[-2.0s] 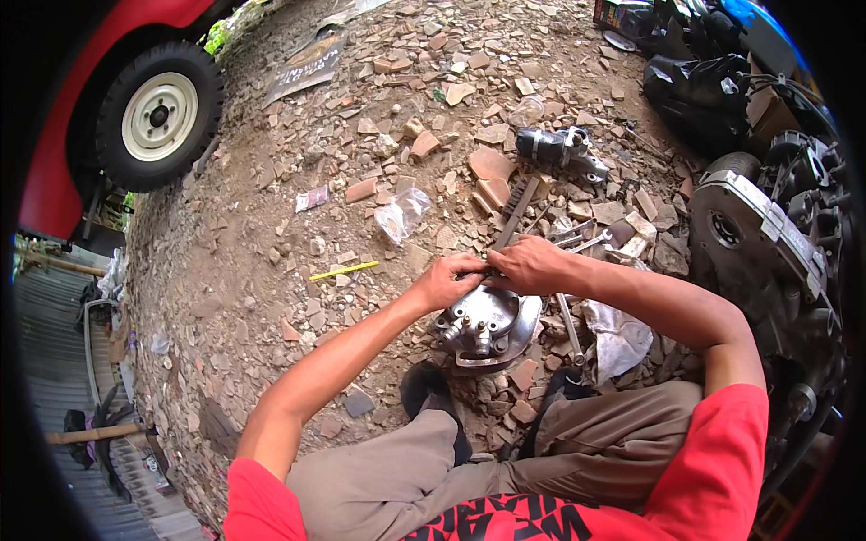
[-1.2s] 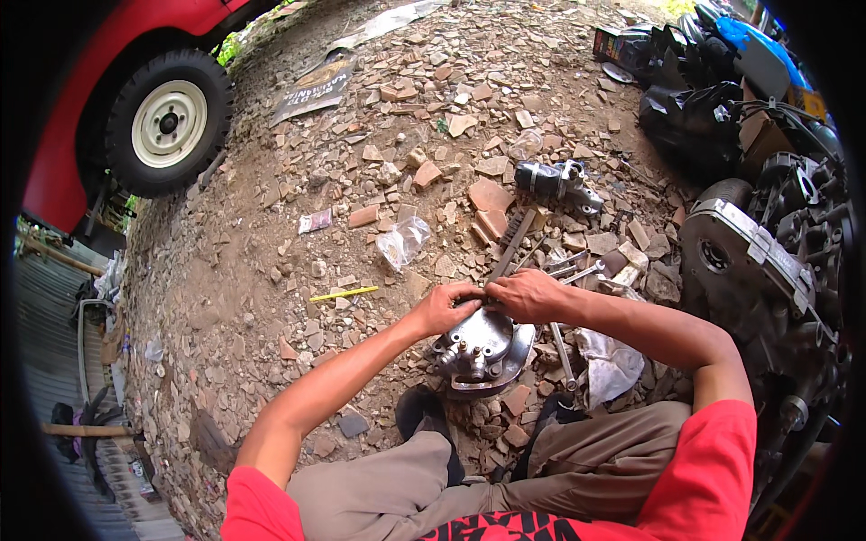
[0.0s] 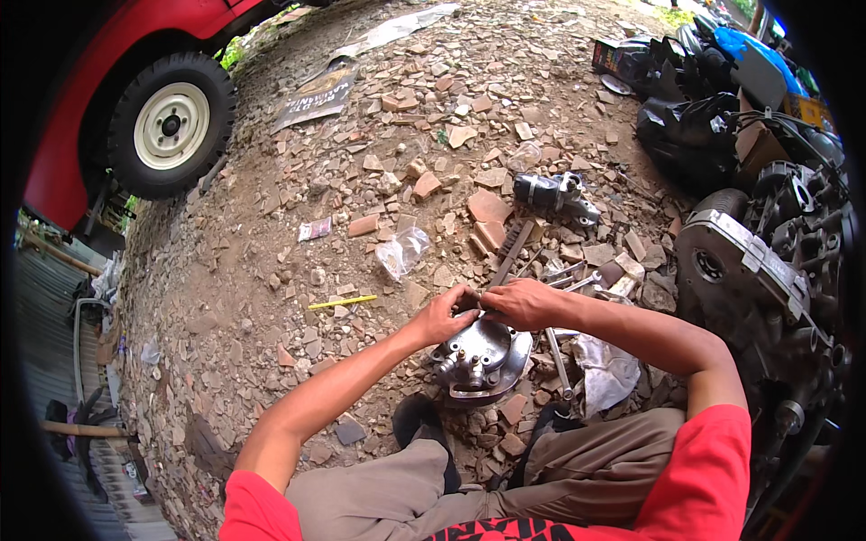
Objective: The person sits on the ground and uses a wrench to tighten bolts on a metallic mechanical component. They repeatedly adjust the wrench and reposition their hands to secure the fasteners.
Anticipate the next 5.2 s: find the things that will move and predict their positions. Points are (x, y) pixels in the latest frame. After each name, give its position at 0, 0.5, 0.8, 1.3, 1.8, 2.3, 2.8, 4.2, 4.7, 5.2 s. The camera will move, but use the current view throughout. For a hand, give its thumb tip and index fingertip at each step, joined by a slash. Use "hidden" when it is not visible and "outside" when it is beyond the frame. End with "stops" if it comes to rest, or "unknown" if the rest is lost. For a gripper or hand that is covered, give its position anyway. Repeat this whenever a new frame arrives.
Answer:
small silver ring wrench: hidden hidden hidden (567, 332) (566, 334) (564, 321) (554, 285) (511, 300) (510, 303) (510, 291)
left hand: (478, 315)/(478, 298) (477, 314)/(479, 304) (471, 313)/(478, 304) (487, 319)/(481, 308) (497, 318)/(488, 305) (489, 319)/(479, 306) stops
right hand: (486, 321)/(475, 294) (488, 322)/(489, 303) (481, 319)/(491, 305) (526, 278)/(543, 286) (555, 361)/(570, 355) (567, 339)/(569, 327) (554, 293)/(548, 289) (514, 300)/(508, 293) (517, 310)/(518, 309) (524, 295)/(514, 291)

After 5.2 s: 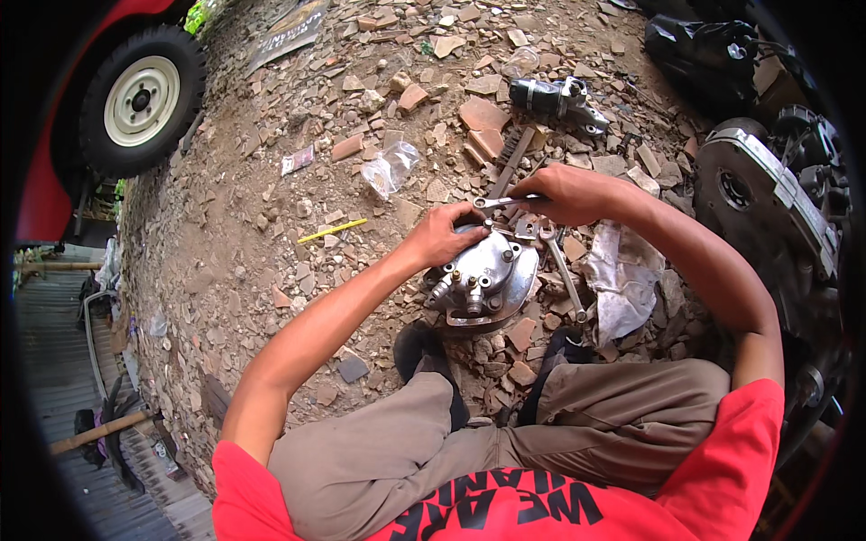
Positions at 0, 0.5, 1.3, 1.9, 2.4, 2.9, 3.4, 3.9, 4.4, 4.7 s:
small silver ring wrench: (509, 202) (511, 215) (508, 214) (512, 208) (508, 205) (507, 239) (508, 212) (511, 212) (508, 199) (508, 207)
right hand: (526, 206)/(514, 203) (532, 214)/(527, 214) (521, 214)/(529, 214) (522, 201)/(527, 197) (509, 202)/(517, 196) (514, 253)/(532, 251) (525, 217)/(518, 208) (529, 220)/(526, 216) (530, 206)/(534, 206) (525, 204)/(515, 198)

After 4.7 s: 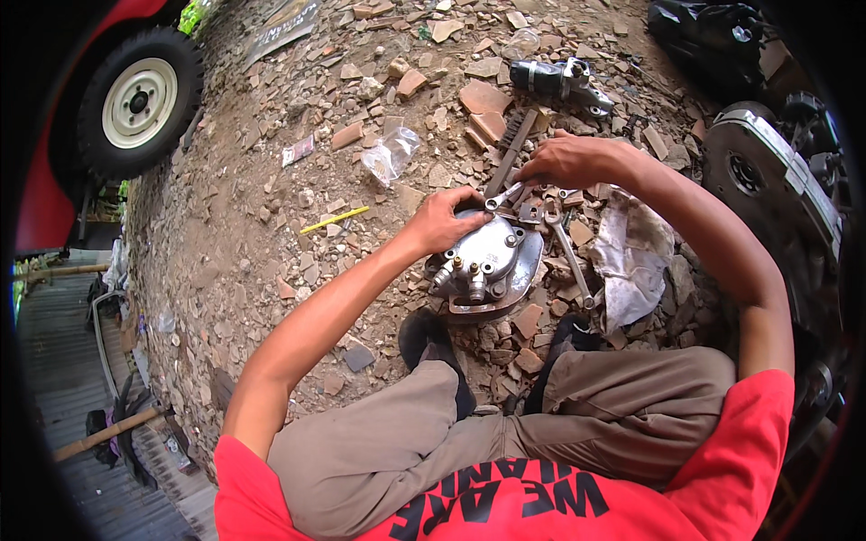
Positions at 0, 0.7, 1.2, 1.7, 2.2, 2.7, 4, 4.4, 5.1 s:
small silver ring wrench: (513, 191) (516, 217) (512, 222) (492, 243) (511, 276) (515, 284) (507, 189) (502, 225) (515, 196)
right hand: (531, 187)/(521, 181) (538, 236)/(546, 232) (526, 246)/(536, 243) (505, 241)/(512, 224) (526, 271)/(511, 251) (525, 279)/(515, 262) (509, 194)/(499, 189) (510, 239)/(527, 237) (526, 202)/(518, 195)

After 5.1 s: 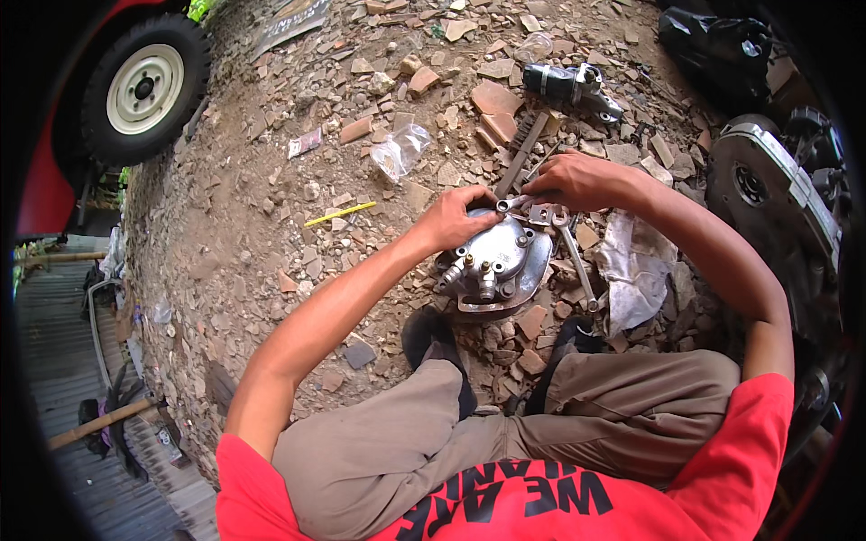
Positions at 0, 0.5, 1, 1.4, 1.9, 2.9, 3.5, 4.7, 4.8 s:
small silver ring wrench: (525, 197) (527, 214) (526, 197) (520, 190) (521, 218) (524, 193) (528, 181) (523, 192) (527, 195)
right hand: (536, 203)/(528, 196) (536, 225)/(543, 223) (545, 202)/(538, 193) (532, 190)/(523, 184) (538, 232)/(543, 226) (541, 194)/(526, 189) (546, 196)/(545, 192) (539, 194)/(535, 189) (543, 199)/(540, 196)

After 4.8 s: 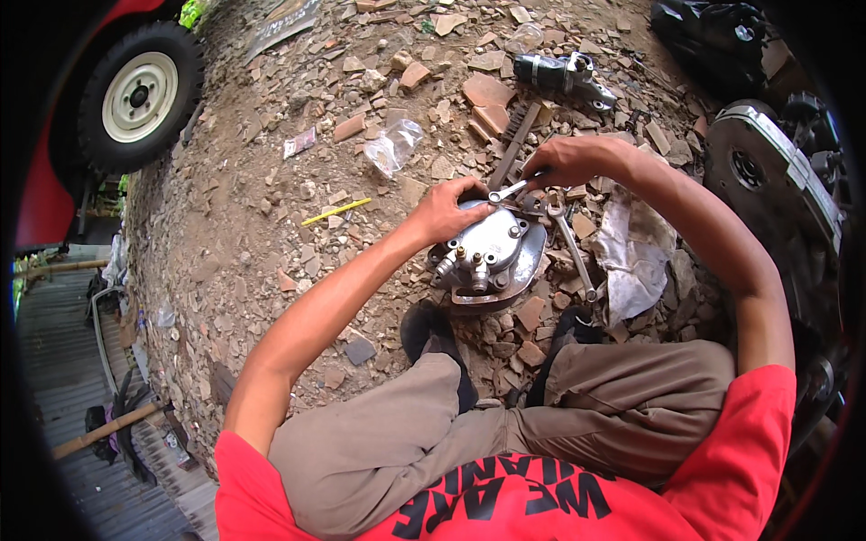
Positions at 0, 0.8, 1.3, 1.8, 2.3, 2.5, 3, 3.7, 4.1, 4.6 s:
small silver ring wrench: (517, 187) (521, 188) (507, 181) (505, 218) (512, 189) (518, 186) (513, 205) (518, 191) (514, 186) (516, 210)
right hand: (533, 189)/(531, 186) (539, 189)/(541, 184) (520, 180)/(517, 175) (521, 249)/(542, 245) (529, 190)/(532, 184) (532, 187)/(530, 181) (529, 218)/(544, 217) (543, 192)/(535, 188) (533, 178)/(518, 175) (555, 227)/(557, 228)

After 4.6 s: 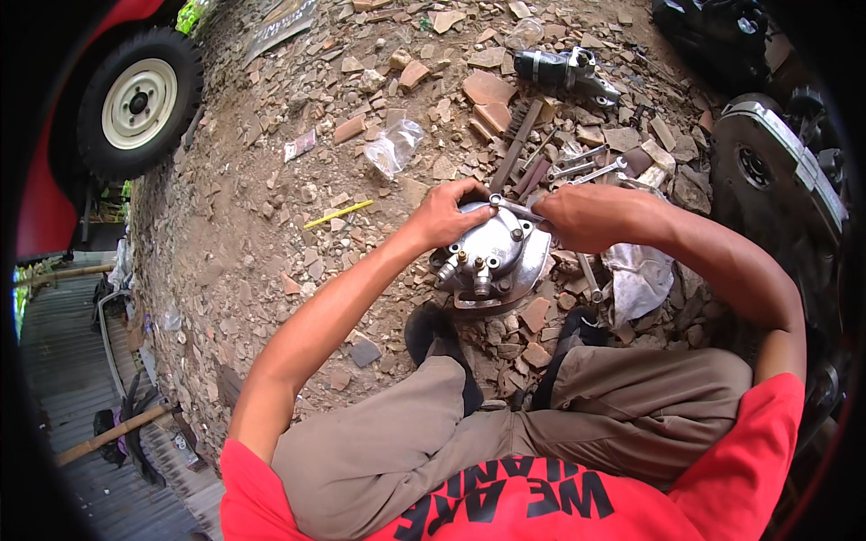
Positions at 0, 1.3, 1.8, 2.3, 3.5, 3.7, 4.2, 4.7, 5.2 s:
small silver ring wrench: (521, 211) (522, 189) (514, 207) (531, 185) (516, 208) (508, 221) (520, 186) stops
right hand: (561, 228)/(563, 229) (540, 192)/(538, 191) (526, 222)/(525, 215) (536, 188)/(528, 180) (528, 219)/(540, 216) (520, 243)/(540, 238) (540, 192)/(537, 191) (538, 192)/(519, 186) (530, 186)/(513, 184)

